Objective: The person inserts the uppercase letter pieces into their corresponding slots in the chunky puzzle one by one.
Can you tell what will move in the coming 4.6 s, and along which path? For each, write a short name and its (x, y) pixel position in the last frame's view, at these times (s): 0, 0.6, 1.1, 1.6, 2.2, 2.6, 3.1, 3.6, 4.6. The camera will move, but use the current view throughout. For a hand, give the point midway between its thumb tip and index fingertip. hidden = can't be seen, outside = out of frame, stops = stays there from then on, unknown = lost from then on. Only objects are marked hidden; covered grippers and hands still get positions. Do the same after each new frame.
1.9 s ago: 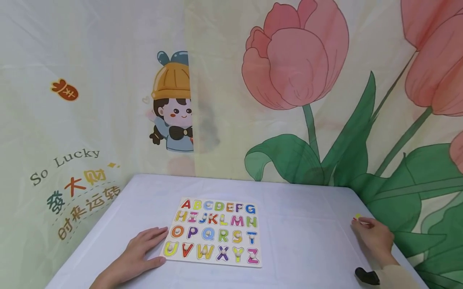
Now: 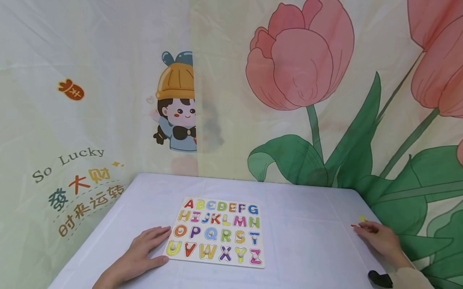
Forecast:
red letter A puzzle piece: (354, 226) (353, 227) (328, 222) (270, 208) (213, 200) (195, 200) (189, 204) stops
right hand: (358, 227) (356, 227) (328, 222) (269, 208) (212, 200) (193, 199) (188, 202) (187, 204) (220, 192)

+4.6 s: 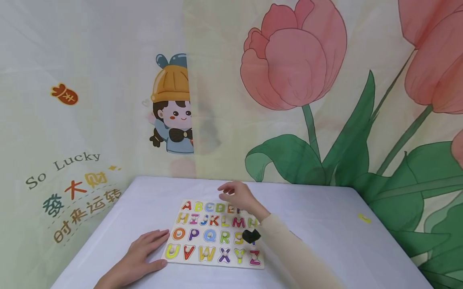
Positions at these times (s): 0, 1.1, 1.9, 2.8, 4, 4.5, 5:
yellow letter B puzzle piece: (365, 218) (365, 218) (361, 217) (304, 223) (291, 228) (290, 229) (290, 232)
right hand: (217, 194) (365, 217) (363, 218) (304, 224) (293, 230) (291, 228) (289, 232)

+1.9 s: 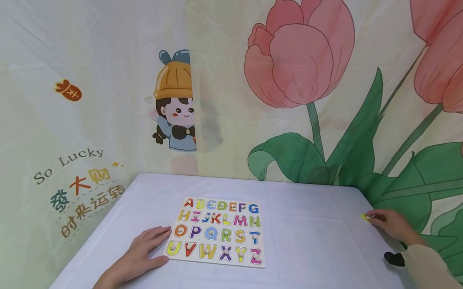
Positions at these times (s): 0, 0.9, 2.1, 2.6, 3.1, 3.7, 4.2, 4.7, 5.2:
yellow letter B puzzle piece: (365, 218) (306, 223) (293, 227) (291, 228) (291, 231) (290, 230) (285, 228) (231, 208) (200, 203)
right hand: (367, 219) (306, 224) (295, 229) (293, 228) (290, 231) (289, 230) (285, 227) (230, 210) (200, 203)

